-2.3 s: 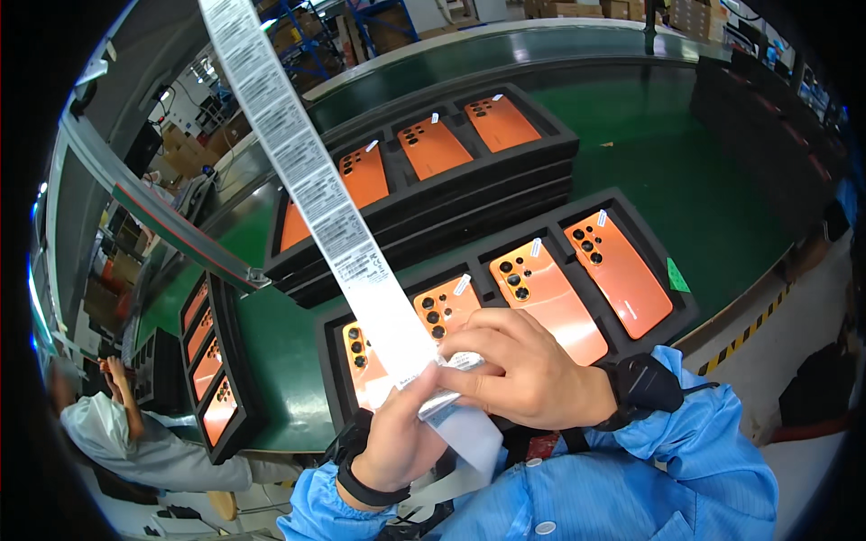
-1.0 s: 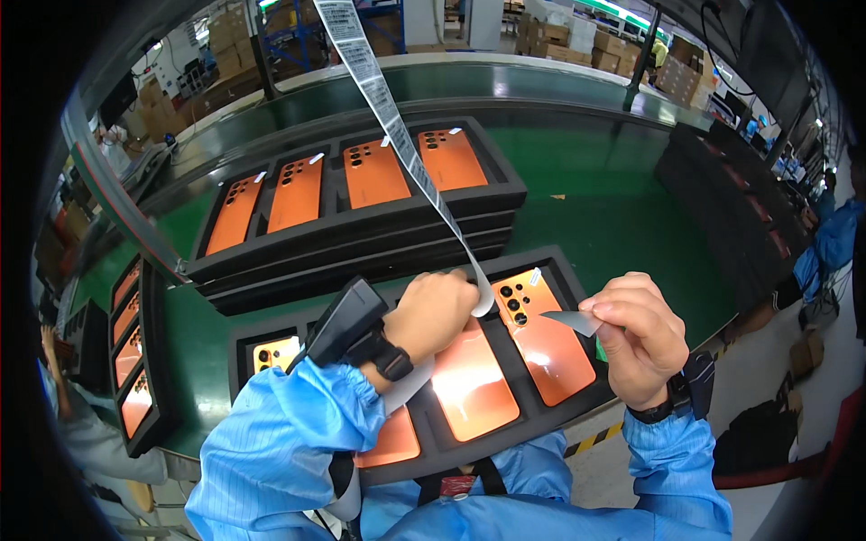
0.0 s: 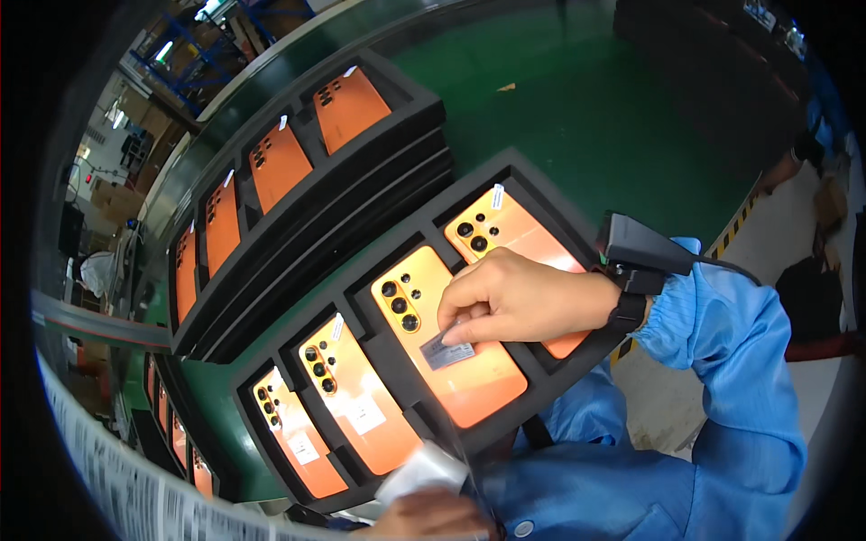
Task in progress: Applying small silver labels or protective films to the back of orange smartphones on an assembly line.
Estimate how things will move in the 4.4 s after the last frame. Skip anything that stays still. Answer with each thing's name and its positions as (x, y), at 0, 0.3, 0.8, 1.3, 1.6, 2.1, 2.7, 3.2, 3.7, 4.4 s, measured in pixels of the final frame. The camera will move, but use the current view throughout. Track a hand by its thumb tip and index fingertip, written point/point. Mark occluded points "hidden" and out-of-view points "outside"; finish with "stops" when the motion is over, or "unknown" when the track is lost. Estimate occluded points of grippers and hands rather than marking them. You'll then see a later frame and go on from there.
long strip of silver labels: (135, 487) (123, 455) (126, 437) (123, 436) (123, 433) (119, 426) (228, 275) (227, 214) (236, 207) (209, 157)
small silver label: hidden hidden hidden hidden hidden hidden hidden hidden (378, 413) (543, 232)
clear protective film with tab: (467, 453) (480, 461) (481, 457) (482, 457) (482, 457) (482, 461) (419, 414) hidden hidden (444, 334)
left hand: (487, 538)/(480, 523) (482, 525)/(471, 510) (474, 519)/(463, 503) (470, 519)/(459, 503) (470, 519)/(459, 503) (468, 521)/(457, 503) (405, 432)/(386, 391) (400, 376)/(412, 334) (344, 355)/(398, 322) (330, 196)/(339, 160)
right hand: (452, 340)/(453, 334) (453, 349)/(462, 345) (450, 348)/(456, 340) (450, 351)/(458, 342) (450, 348)/(460, 345) (459, 362)/(462, 344) (406, 311)/(363, 250) (399, 387)/(356, 335) (416, 400)/(383, 396) (568, 240)/(583, 181)

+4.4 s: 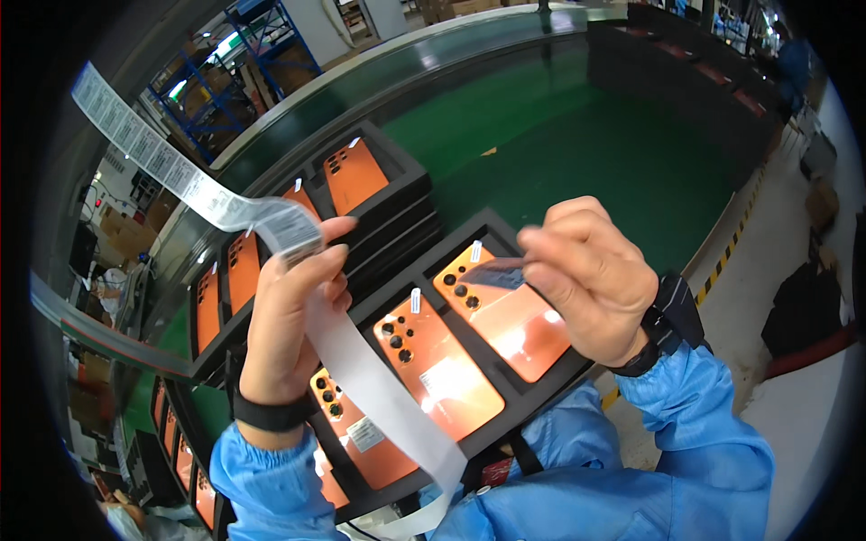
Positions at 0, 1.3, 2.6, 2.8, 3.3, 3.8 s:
long strip of silver labels: (244, 214) (211, 433) (443, 439) (443, 439) (440, 441) (243, 346)
small silver label: (494, 275) (509, 320) (513, 333) (513, 335) (506, 335) (511, 326)
clear protective film with tab: (506, 318) (540, 375) (546, 378) (546, 377) (540, 373) (541, 367)
left hand: (340, 252)/(346, 222) (527, 484)/(536, 467) (560, 501)/(560, 487) (558, 502)/(558, 487) (554, 501)/(563, 483) (528, 486)/(539, 457)
right hand: (516, 280)/(517, 234) (515, 312)/(514, 303) unknown

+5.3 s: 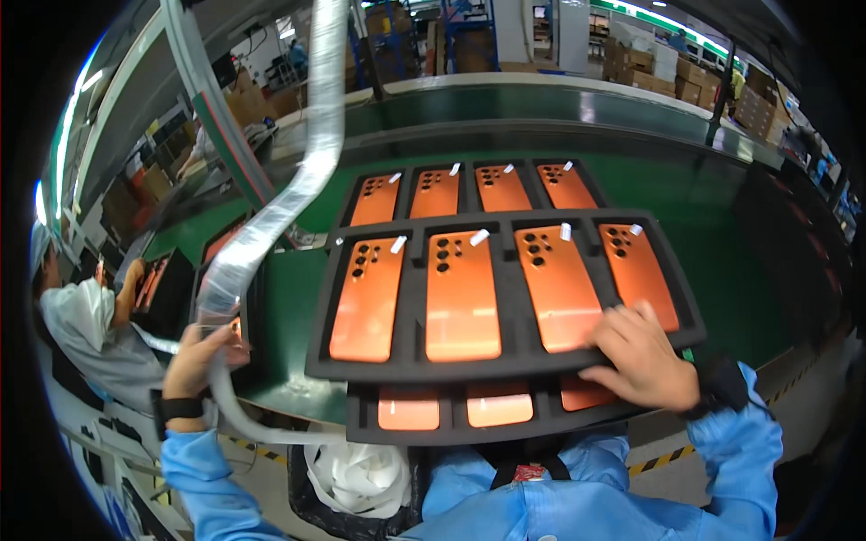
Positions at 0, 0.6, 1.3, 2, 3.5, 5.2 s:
long strip of silver labels: (277, 216) (323, 236) (337, 231) (343, 245) (389, 193) (600, 320)
black foam tray of four orange phones: (511, 291) (512, 346) (518, 355) stops
small silver label: hidden hidden hidden (367, 416) (474, 303) (378, 373)
clear protective film with tab: (367, 299) (395, 360) (401, 331) (401, 331) (396, 370) (373, 452)
clear protective film with tab: (461, 295) (494, 353) (487, 329) stops
clear protective film with tab: (559, 287) (585, 342) (584, 334) stops
left hand: (226, 322)/(235, 335) (356, 385)/(337, 356) (371, 429)/(398, 396) (356, 373)/(402, 357) (413, 300)/(414, 299) (384, 537)/(376, 528)
right hand: (590, 375)/(594, 348) (615, 425)/(616, 400) (420, 446)/(395, 398) (404, 427)/(384, 407) (499, 309)/(495, 292) (398, 368)/(409, 362)

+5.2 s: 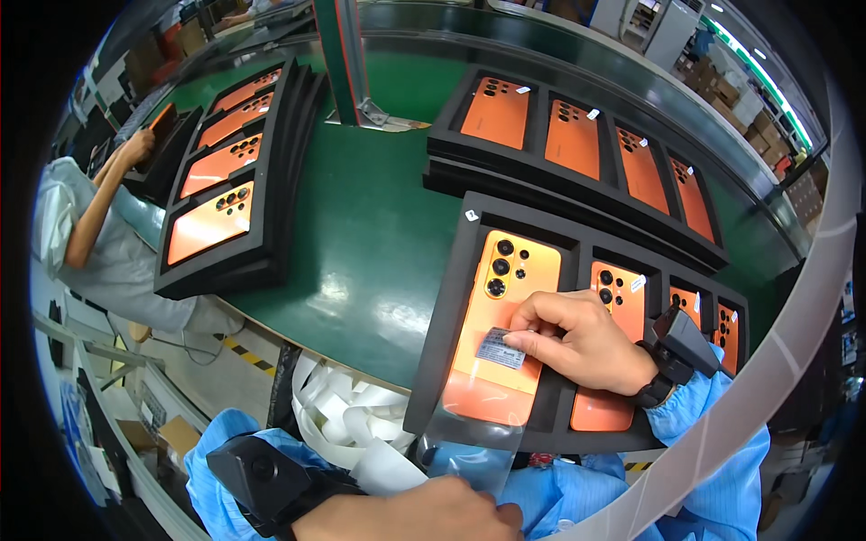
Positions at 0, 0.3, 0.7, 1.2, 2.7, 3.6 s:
long strip of silver labels: (765, 379) (759, 376) (764, 355) (741, 284) (604, 133) (681, 149)
small silver label: hidden hidden hidden hidden (586, 355) (762, 315)
clear protective film with tab: (471, 449) (469, 451) (470, 451) (476, 440) hidden (526, 335)
left hand: outside/(463, 540) outside/(463, 534) outside/(464, 535) outside/(456, 539) (569, 278)/(594, 281) (655, 281)/(663, 270)
right hand: (509, 339)/(520, 334) (508, 342)/(518, 337) (508, 342)/(520, 337) (484, 353)/(505, 282) (588, 371)/(591, 342) (744, 330)/(776, 308)

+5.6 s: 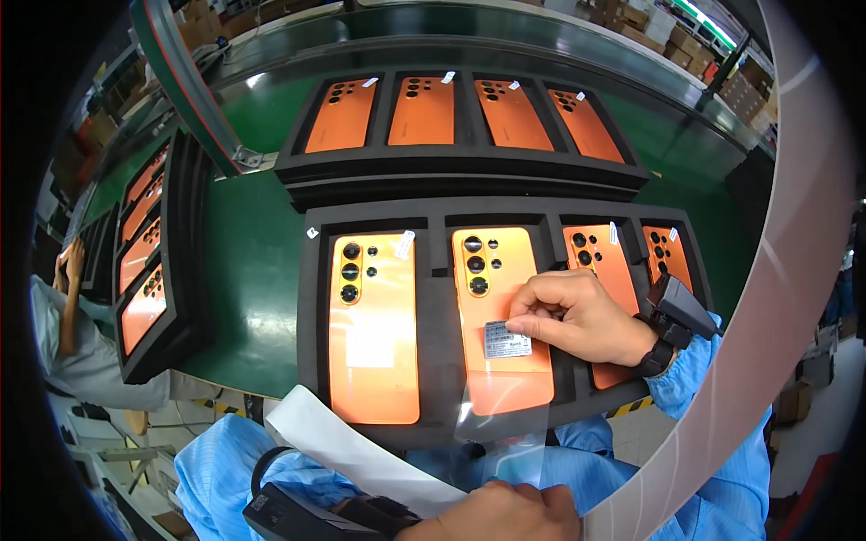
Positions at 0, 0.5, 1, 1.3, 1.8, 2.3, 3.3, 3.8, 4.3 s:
long strip of silver labels: hidden hidden (766, 340) (750, 314) (545, 204) (510, 68) (527, 69) (601, 98) (563, 91)
small silver label: hidden hidden hidden hidden hidden hidden (624, 393) (721, 256) (718, 252)
clear protective film with tab: hidden hidden (502, 438) (501, 436) (499, 402) (497, 305) stops
clear protective film with tab: (602, 264) (602, 264) (602, 264) (602, 264) (602, 264) (602, 264) (602, 264) (591, 321) (580, 320)
right hand: (522, 328)/(529, 324) (514, 328)/(521, 320) (514, 329)/(521, 321) (515, 344)/(523, 321) (486, 273)/(478, 220) (576, 278)/(595, 210) (636, 373)/(658, 364) (726, 264)/(747, 247) (725, 254)/(737, 247)

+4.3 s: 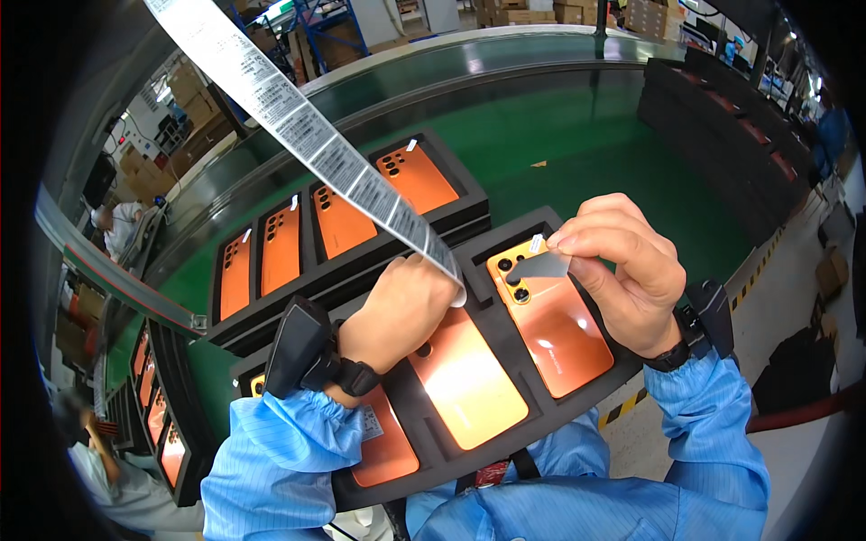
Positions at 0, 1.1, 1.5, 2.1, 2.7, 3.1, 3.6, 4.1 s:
long strip of silver labels: (355, 179) (218, 349) (163, 214) (668, 294) (651, 291) (676, 284) (695, 271) (718, 258)
small silver label: (539, 266) (469, 330) (474, 353) (481, 382) (480, 381) (482, 381) (482, 380) (478, 373)
clear protective film with tab: (467, 376) (506, 460) (507, 457) (508, 452) (507, 452) (508, 455) (506, 448) (498, 441)
left hand: (436, 302)/(440, 297) (452, 493)/(466, 469) outside/(547, 516) outside/(570, 527) outside/(567, 528) outside/(567, 529) outside/(566, 524) outside/(558, 524)
right hand: (558, 260)/(565, 245) (485, 314)/(477, 309) (472, 372)/(476, 362) (477, 372)/(484, 363) (479, 371)/(484, 363) (478, 372)/(483, 364) (484, 370)/(483, 361) (463, 391)/(416, 319)

